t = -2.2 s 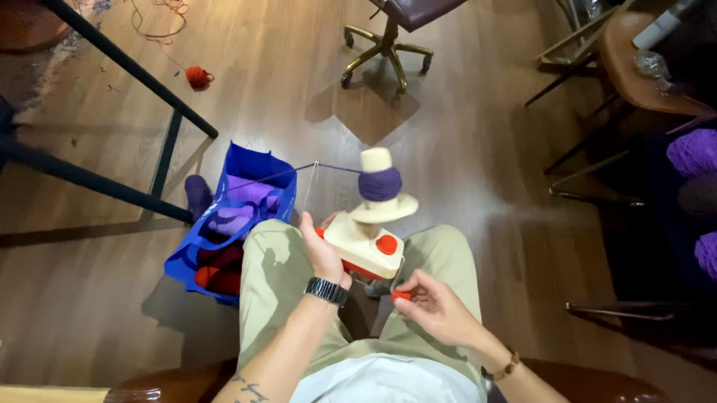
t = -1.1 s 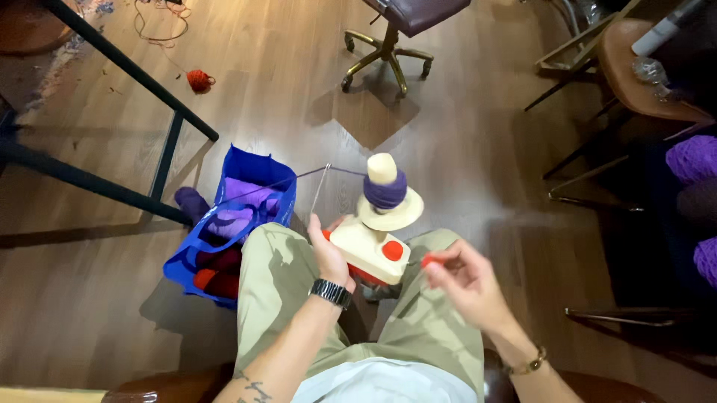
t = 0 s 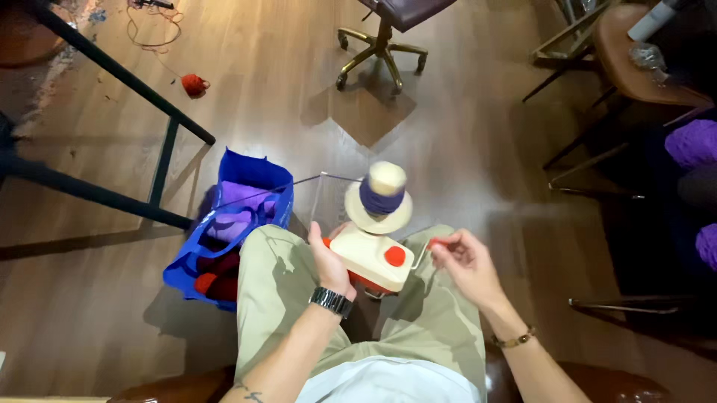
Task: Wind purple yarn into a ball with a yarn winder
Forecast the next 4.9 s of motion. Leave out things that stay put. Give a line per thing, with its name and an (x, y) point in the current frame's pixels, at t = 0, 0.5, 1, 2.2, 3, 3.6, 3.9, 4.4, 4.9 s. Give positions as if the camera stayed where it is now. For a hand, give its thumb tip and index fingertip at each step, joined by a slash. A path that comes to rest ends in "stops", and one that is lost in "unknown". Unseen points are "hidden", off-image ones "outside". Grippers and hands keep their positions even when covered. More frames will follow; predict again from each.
cream and red yarn winder: (372, 251) (372, 248) (363, 245) (363, 244) (362, 248) (363, 252) (370, 249) (362, 240) (366, 242)
left hand: (313, 220)/(357, 222) (311, 223)/(350, 220) (301, 216)/(343, 215) (302, 217)/(338, 217) (301, 223)/(339, 220) (303, 222)/(343, 221) (308, 218)/(348, 217) (298, 213)/(341, 208) (306, 219)/(344, 214)
right hand: (435, 248)/(440, 242) (413, 278)/(415, 280) (392, 306)/(395, 295) (411, 281)/(415, 268) (397, 314)/(403, 311) (409, 298)/(414, 287) (412, 273)/(412, 267) (395, 301)/(401, 301) (426, 264)/(425, 263)

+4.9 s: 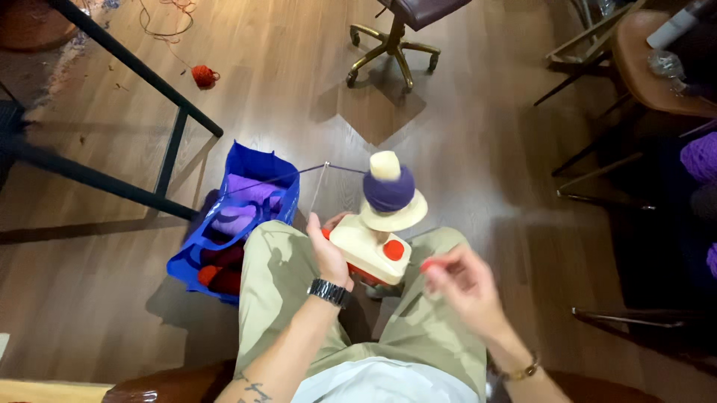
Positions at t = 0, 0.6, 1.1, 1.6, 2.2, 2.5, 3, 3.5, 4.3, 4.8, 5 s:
cream and red yarn winder: (371, 244) (371, 248) (372, 252) (359, 243) (358, 241) (367, 252) (364, 237) (360, 243) (366, 253) (357, 250) (363, 252)
dark purple wound yarn ball: (389, 188) (384, 192) (387, 194) (372, 184) (366, 181) (379, 192) (365, 172) (366, 176) (377, 190) (363, 184) (366, 186)
left hand: (310, 217)/(349, 214) (311, 219)/(350, 218) (316, 220)/(351, 221) (302, 217)/(336, 219) (311, 214)/(337, 215) (319, 222)/(343, 219) (345, 219)/(342, 216) (342, 227)/(338, 219) (355, 238)/(348, 227) (342, 236)/(333, 226) (346, 238)/(343, 228)
right hand: (430, 269)/(429, 268) (440, 246)/(444, 242) (422, 254)/(427, 248) (392, 300)/(399, 302) (399, 297)/(402, 287) (418, 258)/(419, 254) (421, 273)/(422, 262) (408, 278)/(409, 271) (424, 248)/(428, 241) (396, 301)/(398, 294) (417, 253)/(419, 246)

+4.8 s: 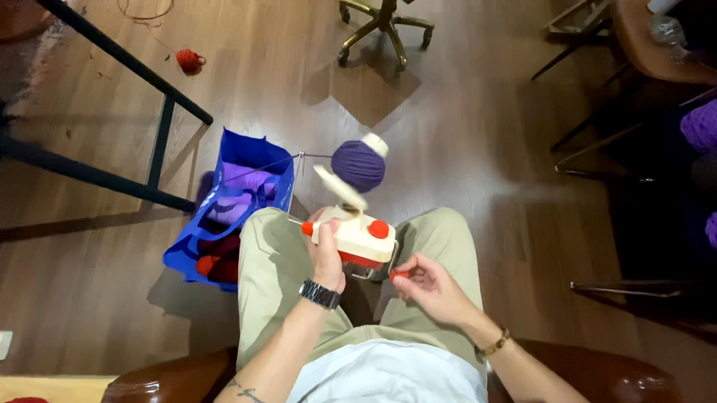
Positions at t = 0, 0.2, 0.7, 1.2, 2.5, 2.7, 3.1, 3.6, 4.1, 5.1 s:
cream and red yarn winder: (355, 233) (361, 235) (355, 227) (358, 237) (367, 234) (363, 236) (355, 232) (360, 236) (369, 242) (361, 235)
dark purple wound yarn ball: (358, 165) (362, 166) (363, 157) (369, 170) (373, 164) (367, 169) (361, 165) (370, 168) stops
left hand: (339, 219)/(329, 209) (343, 221)/(340, 211) (332, 219)/(329, 203) (341, 222)/(337, 212) (352, 219)/(344, 208) (348, 223)/(345, 214) (336, 220)/(330, 209) (343, 221)/(340, 210) (351, 227)/(345, 214) (342, 224)/(340, 206)
right hand: (396, 282)/(397, 275) (416, 233)/(418, 226) (394, 280)/(400, 282) (412, 255)/(417, 244) (422, 233)/(424, 227) (427, 225)/(432, 216) (393, 283)/(396, 275) (417, 251)/(422, 241) (424, 235)/(427, 229) (419, 266)/(421, 262)

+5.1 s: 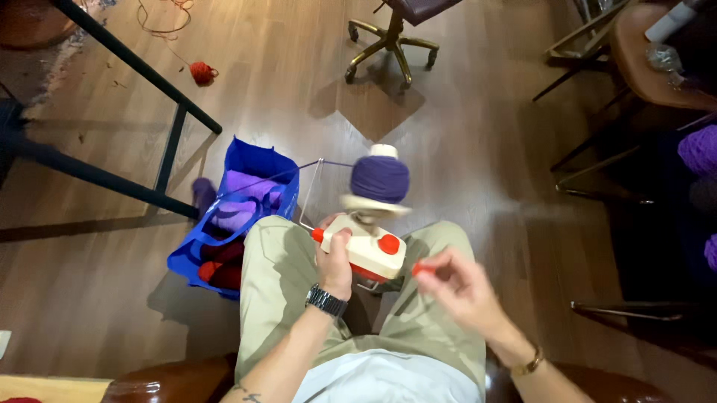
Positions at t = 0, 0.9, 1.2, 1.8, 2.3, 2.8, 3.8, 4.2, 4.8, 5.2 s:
left hand: (346, 234)/(344, 217) (344, 236)/(341, 224) (354, 245)/(350, 230) (350, 241)/(350, 224) (341, 240)/(338, 224) (350, 241)/(347, 226) (344, 240)/(343, 224) (353, 244)/(346, 227) (349, 242)/(347, 221) (344, 236)/(342, 224)
right hand: (420, 277)/(422, 273) (396, 303)/(401, 294) (430, 244)/(434, 236) (418, 269)/(425, 271) (408, 304)/(408, 293) (430, 238)/(433, 230) (422, 283)/(423, 276) (422, 259)/(422, 251) (399, 305)/(404, 306) (428, 255)/(432, 244)

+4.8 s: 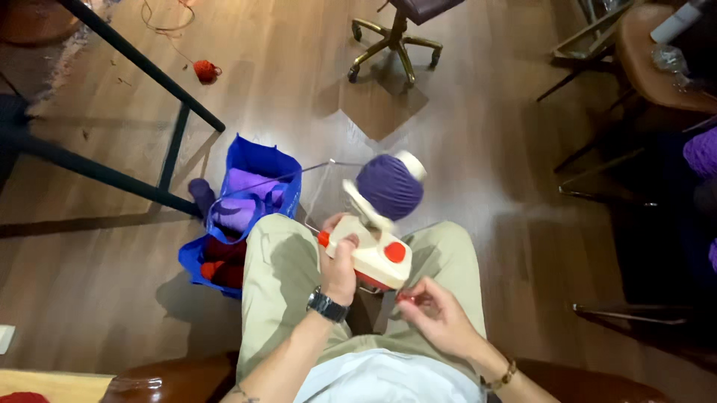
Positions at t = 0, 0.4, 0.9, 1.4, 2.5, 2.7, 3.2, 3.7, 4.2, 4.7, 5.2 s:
cream and red yarn winder: (371, 251) (366, 250) (371, 252) (369, 250) (365, 249) (368, 251) (369, 255) (387, 271) (391, 292) (388, 290) (387, 277)
dark purple wound yarn ball: (389, 187) (379, 185) (385, 189) (381, 184) (376, 182) (377, 186) (379, 188) (408, 204) (430, 229) (424, 226) (408, 210)
left hand: (351, 242)/(349, 220) (346, 235)/(344, 223) (354, 240)/(350, 225) (354, 236)/(350, 224) (342, 237)/(341, 223) (347, 240)/(344, 227) (349, 241)/(351, 233) (368, 241)/(371, 244) (383, 253)/(391, 262) (377, 252)/(390, 261) (369, 244)/(389, 253)
right hand: (400, 305)/(406, 306) (430, 255)/(434, 244) (432, 241)/(435, 233) (422, 244)/(425, 237) (403, 309)/(410, 305) (414, 305)/(420, 300) (422, 291)/(418, 288) (446, 208)/(435, 212) (425, 192)/(418, 194) (445, 182)/(439, 182) (434, 218)/(412, 228)

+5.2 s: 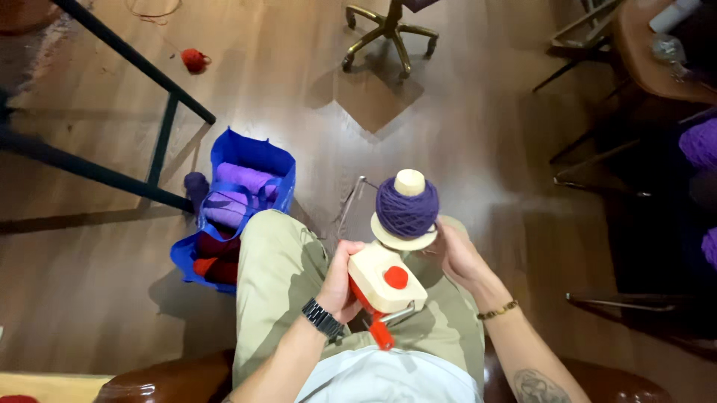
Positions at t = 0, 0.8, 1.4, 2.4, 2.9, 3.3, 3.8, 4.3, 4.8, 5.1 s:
cream and red yarn winder: (385, 274) (390, 293) (380, 256) (370, 261) (360, 239) (364, 255) (358, 242) (362, 249) (368, 253) (356, 240)
dark purple wound yarn ball: (407, 206) (430, 221) (383, 184) (377, 187) (358, 167) (369, 183) (359, 168) (370, 178) (377, 182) (367, 169)
left hand: (367, 242)/(387, 250) (373, 252)/(406, 271) (351, 238)/(367, 236) (345, 245)/(356, 241) (331, 228)/(339, 215) (346, 239)/(345, 229) (336, 230)/(338, 219) (340, 237)/(342, 221) (348, 242)/(347, 226) (333, 229)/(336, 216)
right hand: (433, 213)/(410, 223) (409, 222)/(399, 226) (393, 322)/(398, 312) (447, 248)/(448, 251) (402, 295)/(407, 298) (436, 234)/(437, 233) (411, 259)/(416, 257) (413, 289)/(413, 277) (439, 238)/(437, 235) (394, 306)/(393, 300)

